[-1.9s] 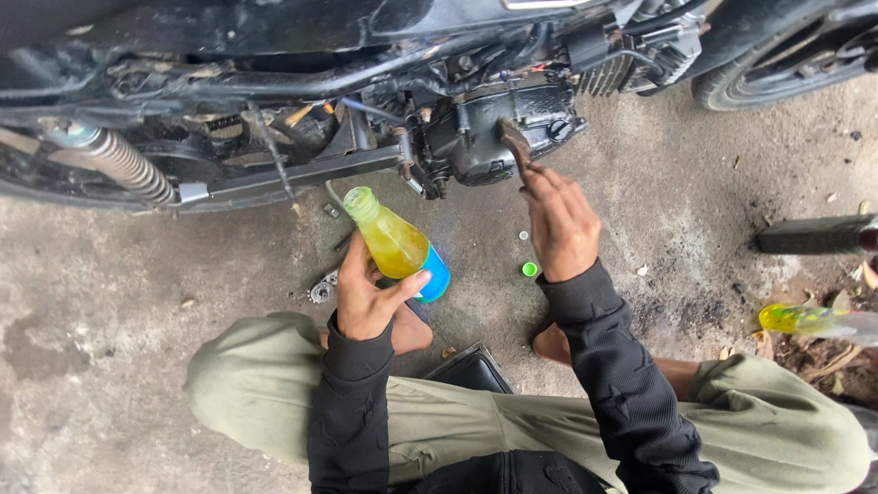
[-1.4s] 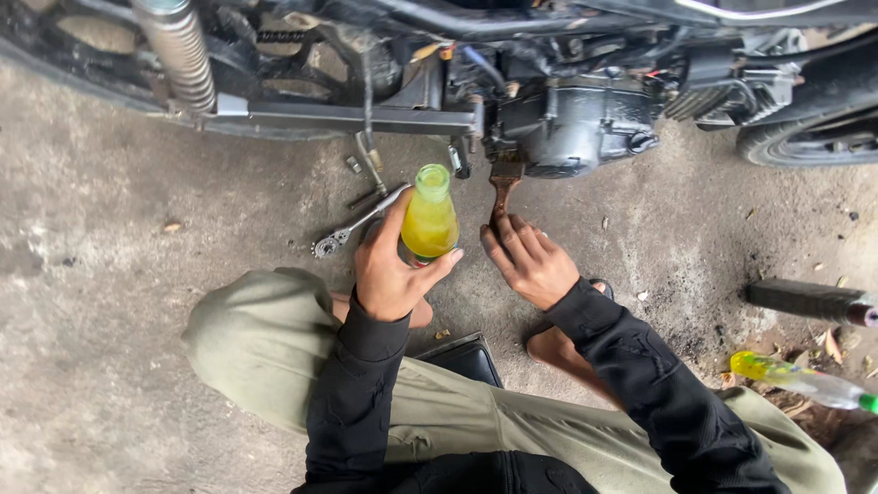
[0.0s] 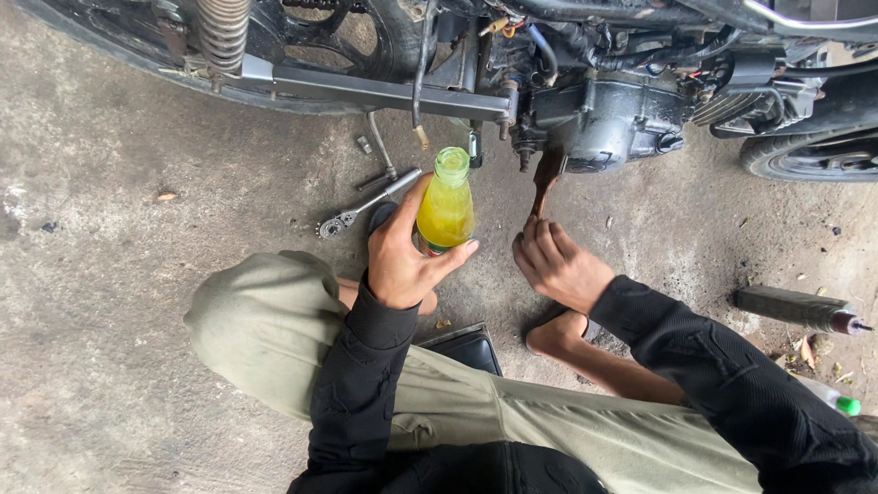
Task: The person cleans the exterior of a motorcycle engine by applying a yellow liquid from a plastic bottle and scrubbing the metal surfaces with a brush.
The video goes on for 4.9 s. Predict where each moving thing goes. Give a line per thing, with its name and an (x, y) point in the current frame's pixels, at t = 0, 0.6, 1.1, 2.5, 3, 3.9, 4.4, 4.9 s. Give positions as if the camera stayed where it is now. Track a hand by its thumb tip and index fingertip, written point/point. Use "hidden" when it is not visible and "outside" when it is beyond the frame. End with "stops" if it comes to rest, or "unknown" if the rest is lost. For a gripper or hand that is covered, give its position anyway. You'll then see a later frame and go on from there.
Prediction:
plastic bottle of yellow liquid with blue label: (446, 209) (521, 227) (509, 224) (547, 157) (542, 155) (543, 174) stops
wooden-handled paintbrush: (543, 187) (593, 219) (561, 222) (641, 239) (633, 237) (658, 196) (604, 207) (587, 217)
left hand: (476, 245)/(434, 170) (539, 259)/(521, 189) (529, 257)/(513, 190) (533, 203)/(536, 136) (528, 201)/(532, 134) (552, 209)/(546, 140) (552, 210)/(551, 131) (538, 217)/(554, 126)
right hand: (529, 247)/(525, 239) (579, 276)/(568, 259) (558, 266)/(561, 257) (667, 276)/(675, 267) (648, 260)/(658, 257) (641, 228)/(657, 223) (590, 249)/(582, 238) (593, 247)/(599, 247)

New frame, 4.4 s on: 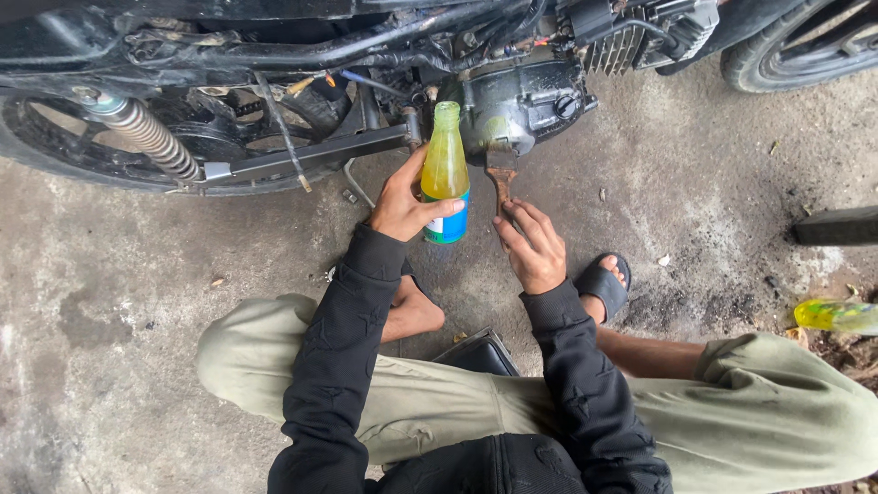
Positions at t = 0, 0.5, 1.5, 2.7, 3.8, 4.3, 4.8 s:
plastic bottle of yellow liquid with blue label: (444, 174) (409, 172) (391, 202) stops
wooden-handled paintbrush: (502, 185) (527, 198) (501, 213) (503, 159) (480, 203) (486, 190) (494, 182)
left hand: (462, 202)/(441, 135) (425, 214)/(408, 133) (405, 243)/(387, 168) (412, 249)/(390, 169) (407, 253)/(384, 166) stops
right hand: (504, 228)/(493, 219) (540, 224)/(551, 222) (503, 235)/(516, 243) (509, 189)/(502, 184) (473, 263)/(483, 256) (486, 231)/(490, 238) (494, 229)/(500, 235)

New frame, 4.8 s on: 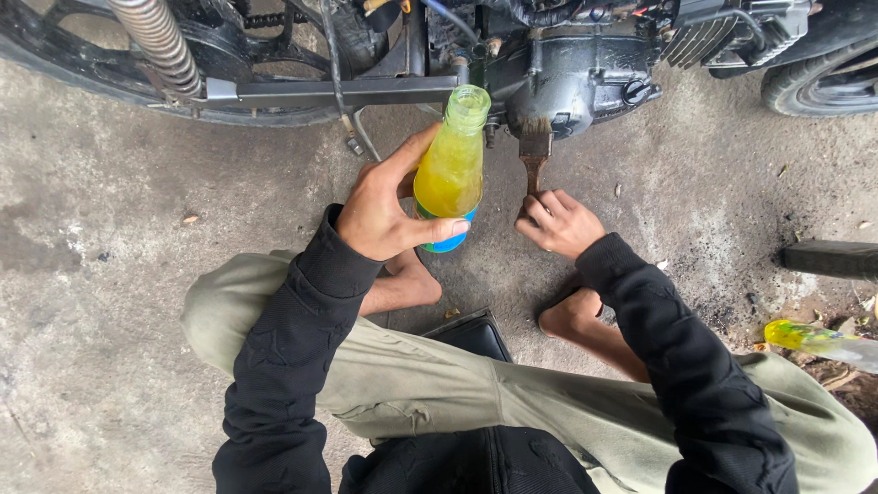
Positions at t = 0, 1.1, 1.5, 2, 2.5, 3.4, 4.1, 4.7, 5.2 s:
plastic bottle of yellow liquid with blue label: (450, 174) (483, 183) (485, 194) (478, 198) (476, 203) (518, 199) (531, 189) (549, 190) (528, 204)
wooden-handled paintbrush: (534, 162) (592, 184) (607, 153) (628, 141) (611, 149) (578, 180) (617, 165) (681, 142) (677, 140)
left hand: (460, 226)/(453, 124) (488, 226)/(491, 145) (489, 234)/(486, 157) (485, 235)/(480, 163) (487, 242)/(476, 166) (527, 234)/(521, 162) (541, 221)/(537, 153) (565, 222)/(555, 154) (539, 235)/(528, 172)
right hand: (524, 212)/(528, 219) (586, 205)/(597, 212) (593, 175)/(602, 166) (639, 151)/(656, 145) (636, 162)/(640, 158) (571, 200)/(583, 199) (606, 191)/(616, 196) (692, 153)/(702, 150) (704, 151)/(699, 154)

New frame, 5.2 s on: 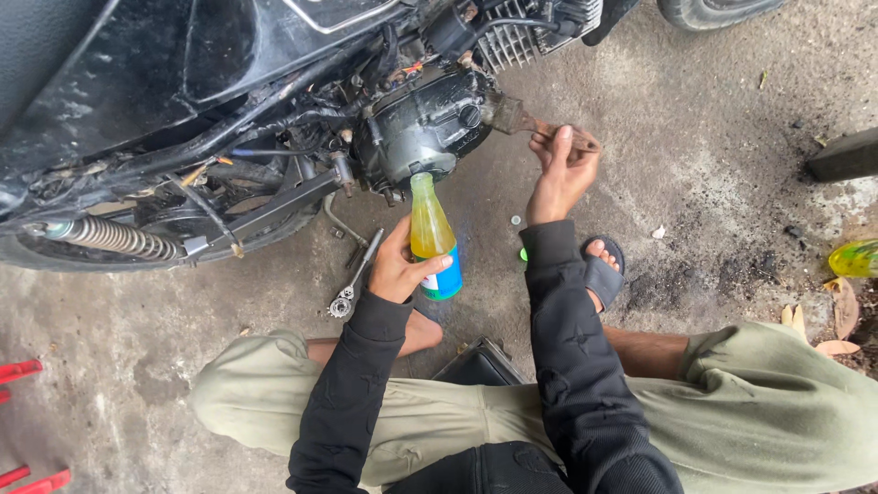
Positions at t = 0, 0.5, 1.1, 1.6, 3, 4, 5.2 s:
plastic bottle of yellow liquid with blue label: (434, 237) (422, 253) (413, 256) (396, 280) (343, 293) (340, 292) (348, 295)
wooden-handled paintbrush: (540, 128) (514, 140) (527, 152) (533, 197) (364, 172) (344, 155) (372, 155)
left hand: (450, 261)/(428, 209) (440, 276)/(415, 220) (430, 280)/(404, 226) (420, 302)/(381, 255) (367, 309)/(325, 277) (363, 309)/(321, 276) (371, 312)/(332, 278)
right hand: (568, 127)/(573, 128) (529, 161)/(539, 153) (541, 162)/(554, 154) (545, 202)/(557, 195) (355, 163)/(369, 153) (342, 144)/(347, 138) (370, 177)/(381, 165)

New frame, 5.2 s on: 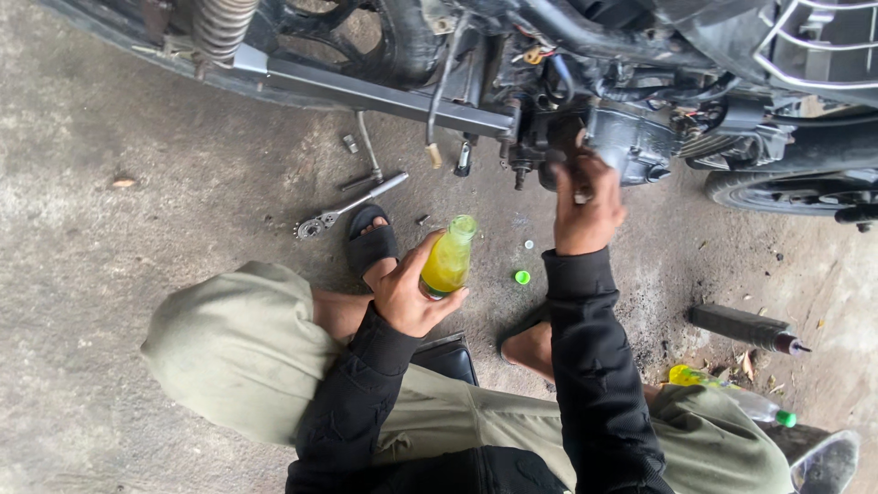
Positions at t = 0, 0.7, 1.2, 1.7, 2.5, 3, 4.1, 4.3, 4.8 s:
plastic bottle of yellow liquid with blue label: (447, 261) (456, 267) (461, 264) (444, 267) (464, 270) stops
wooden-handled paintbrush: (578, 148) (650, 160) (660, 174) (670, 198) (725, 178) (718, 181) (735, 191) (717, 174) (693, 168)
left hand: (462, 290)/(444, 234) (474, 294)/(449, 230) (477, 294)/(453, 236) (459, 295)/(436, 238) (474, 296)/(456, 241) stops
right hand: (552, 163)/(579, 164) (661, 162)/(676, 159) (662, 179)/(686, 179) (674, 200)/(692, 201) (746, 178)/(743, 182) (728, 180)/(738, 181) (747, 190)/(760, 196) (724, 172)/(735, 178) (691, 157)/(704, 170)

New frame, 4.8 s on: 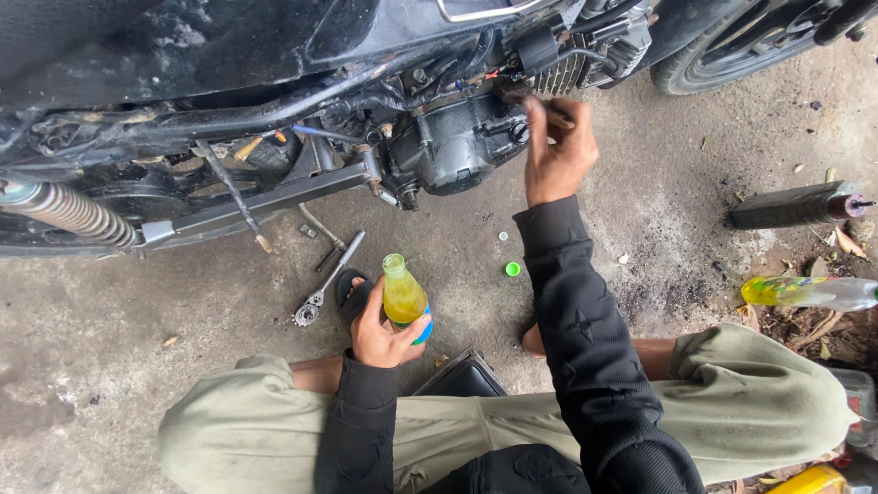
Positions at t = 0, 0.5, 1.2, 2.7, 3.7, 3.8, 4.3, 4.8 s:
plastic bottle of yellow liquid with blue label: (406, 299) (405, 301) (402, 301) (474, 248) (417, 149) stops
wooden-handled paintbrush: (539, 106) (533, 108) (589, 112) (602, 138) (564, 123) stops
left hand: (426, 320)/(388, 276) (426, 322)/(388, 279) (422, 323)/(388, 278) (500, 271)/(466, 215) (416, 199)/(395, 135) (416, 198)/(393, 134) (411, 200)/(393, 134) (418, 198)/(396, 135)
right hand: (530, 98)/(551, 101) (524, 104)/(544, 107) (631, 109)/(620, 117) (630, 139)/(629, 142) (588, 128)/(592, 121) (590, 127)/(594, 118) (596, 127)/(597, 117) (586, 130)/(590, 118)

